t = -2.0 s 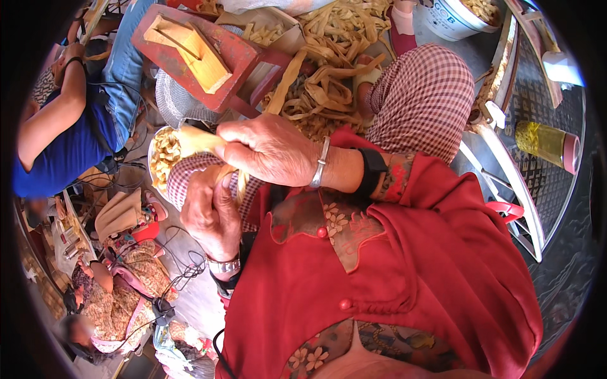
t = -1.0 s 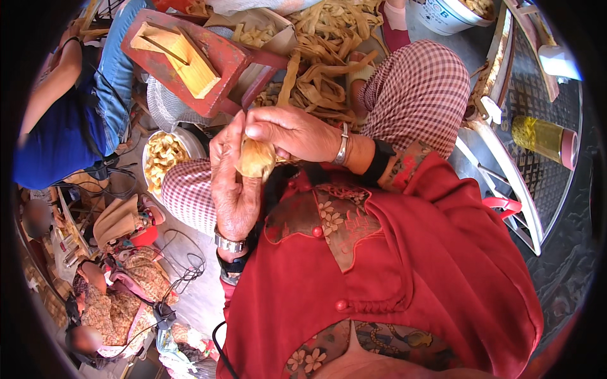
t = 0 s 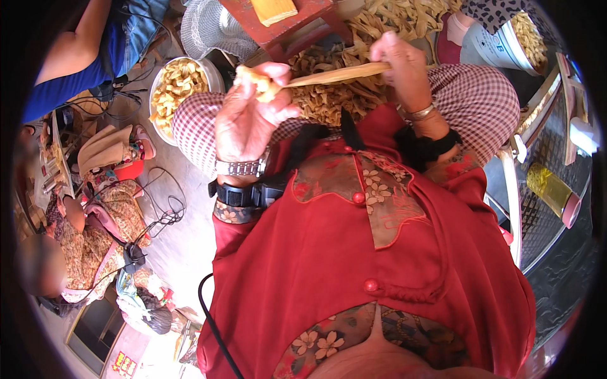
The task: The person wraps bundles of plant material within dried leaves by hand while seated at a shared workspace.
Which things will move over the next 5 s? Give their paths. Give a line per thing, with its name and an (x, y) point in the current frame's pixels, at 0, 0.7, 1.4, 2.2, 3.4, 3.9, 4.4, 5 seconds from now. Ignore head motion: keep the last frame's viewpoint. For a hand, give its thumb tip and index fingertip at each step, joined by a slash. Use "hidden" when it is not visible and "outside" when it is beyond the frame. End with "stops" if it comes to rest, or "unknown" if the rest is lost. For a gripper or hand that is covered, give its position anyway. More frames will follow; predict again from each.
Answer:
long pale dried leaf strip: (322, 77) (295, 101) outside (311, 96) (308, 135) (314, 136) (333, 94) (288, 92)
left hand: (242, 78)/(278, 70) (283, 85)/(278, 86) outside (297, 90)/(315, 94) (296, 139)/(287, 121) (327, 127)/(318, 85) (224, 104)/(280, 93) (270, 77)/(289, 83)
right hand: (378, 39)/(368, 60) (319, 102)/(316, 101) outside (260, 186)/(269, 169) (314, 135)/(313, 127) (319, 110)/(312, 100) (358, 67)/(363, 78) (315, 89)/(316, 89)

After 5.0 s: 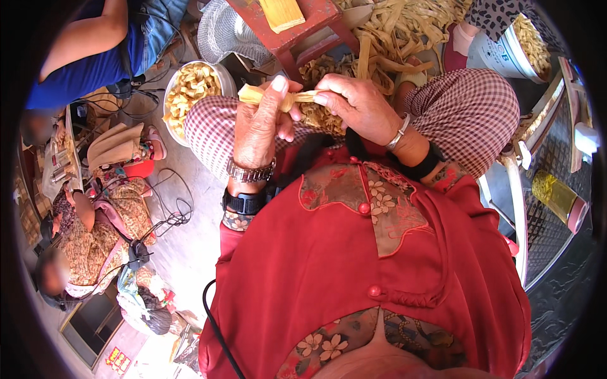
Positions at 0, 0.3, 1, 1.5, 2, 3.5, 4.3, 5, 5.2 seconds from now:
long pale dried leaf strip: (296, 97) (296, 98) (283, 73) outside (241, 91) (301, 139) (312, 117) (301, 87) (305, 84)
left hand: (279, 81)/(297, 89) (286, 90)/(292, 88) (252, 66)/(248, 63) outside (296, 89)/(297, 88) (297, 129)/(282, 118) (315, 106)/(306, 75) (212, 82)/(265, 71) (282, 80)/(285, 79)
right hand: (321, 94)/(323, 94) (311, 105)/(312, 105) (306, 74)/(319, 85) outside (273, 103)/(285, 94) (303, 122)/(306, 121) (319, 93)/(311, 103) (340, 81)/(344, 82) (332, 86)/(329, 87)

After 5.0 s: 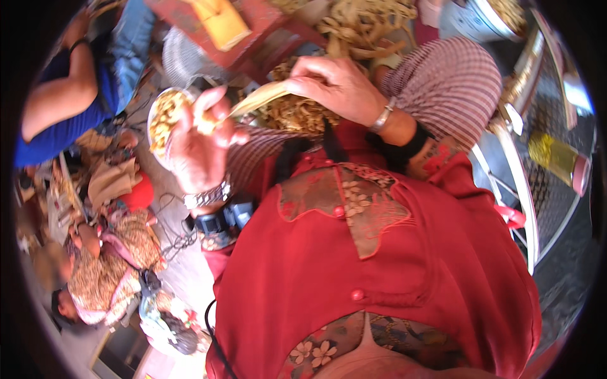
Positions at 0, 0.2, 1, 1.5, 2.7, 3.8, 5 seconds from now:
long pale dried leaf strip: (254, 99) (263, 93) outside (258, 73) (309, 48) (305, 44) (289, 87)
short knotted leaf piece: hidden hidden (152, 89) (200, 67) (279, 96) (277, 90) hidden
left hand: (171, 114)/(218, 92) (239, 95)/(245, 92) (123, 92)/(152, 76) (212, 67)/(238, 58) (257, 105)/(276, 126) (262, 99)/(286, 112) (268, 91)/(277, 95)
right hand: (292, 83)/(299, 82) (288, 89)/(289, 91) outside/(301, 10) (244, 99)/(253, 77) (286, 81)/(296, 103) (299, 55)/(288, 75) (284, 81)/(270, 95)

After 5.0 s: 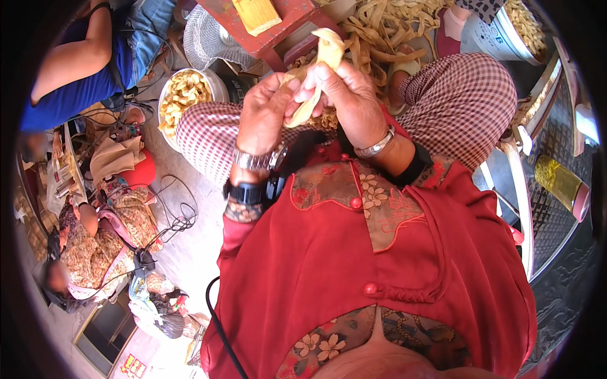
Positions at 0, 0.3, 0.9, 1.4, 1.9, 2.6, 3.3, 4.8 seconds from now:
long pale dried leaf strip: (316, 81) (312, 79) (301, 79) (295, 91) (309, 90) (297, 76) (302, 82) outside
left hand: (293, 82)/(301, 87) (305, 96)/(312, 100) (290, 88)/(287, 83) (292, 86)/(290, 76) (296, 103)/(295, 58) (315, 81)/(309, 48) (240, 70)/(287, 63) outside
right hand: (315, 74)/(296, 86) (318, 64)/(306, 66) (306, 89)/(301, 84) (312, 99)/(306, 88) (327, 71)/(305, 71) (319, 71)/(302, 72) (331, 60)/(340, 68) outside

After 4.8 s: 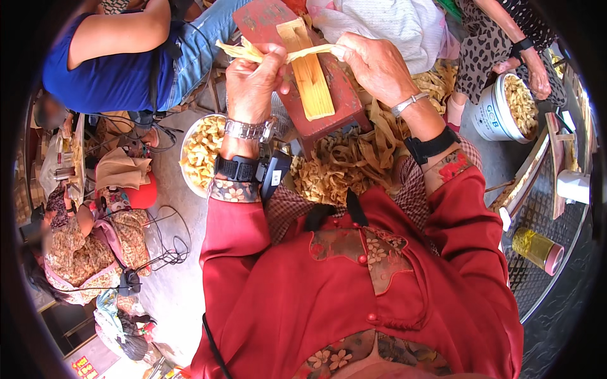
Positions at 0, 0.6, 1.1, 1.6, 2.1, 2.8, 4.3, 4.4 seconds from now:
long pale dried leaf strip: (308, 51) (365, 68) (361, 57) (348, 50) (363, 49) (331, 168) (341, 128) (343, 129)
short knotted leaf piece: hidden (307, 89) (310, 76) (300, 64) (324, 121) hidden hidden hidden
left hand: (281, 50)/(280, 50) (311, 108)/(300, 120) (305, 82)/(306, 76) (296, 63)/(295, 62) (315, 117)/(323, 106) (353, 143)/(366, 152) (337, 129)/(351, 101) (345, 130)/(356, 103)
right hand: (338, 50)/(343, 52) (334, 80)/(334, 81) (329, 73)/(326, 72) (319, 61)/(318, 60) (347, 60)/(349, 47) (327, 179)/(324, 171) (359, 123)/(344, 128) (360, 120)/(345, 127)

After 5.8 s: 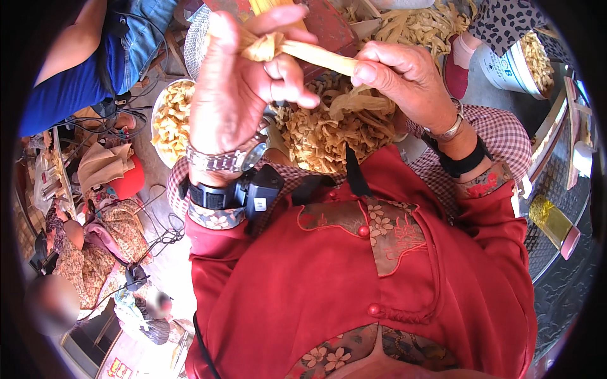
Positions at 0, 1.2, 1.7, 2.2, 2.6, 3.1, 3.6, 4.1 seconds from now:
long pale dried leaf strip: (308, 54) outside (275, 61) (341, 77) (332, 65) (325, 74) (326, 81) (313, 57)
left hand: (223, 19)/(298, 13) outside (299, 71)/(327, 108) (351, 102)/(359, 111) (324, 62)/(335, 47) (302, 35)/(313, 15) (312, 38)/(352, 43) (235, 33)/(295, 31)
right hand: (356, 73)/(354, 75) outside (316, 73)/(323, 88) (349, 81)/(348, 77) (346, 33)/(333, 55) (354, 47)/(331, 53) (347, 40)/(334, 35) (358, 65)/(365, 70)

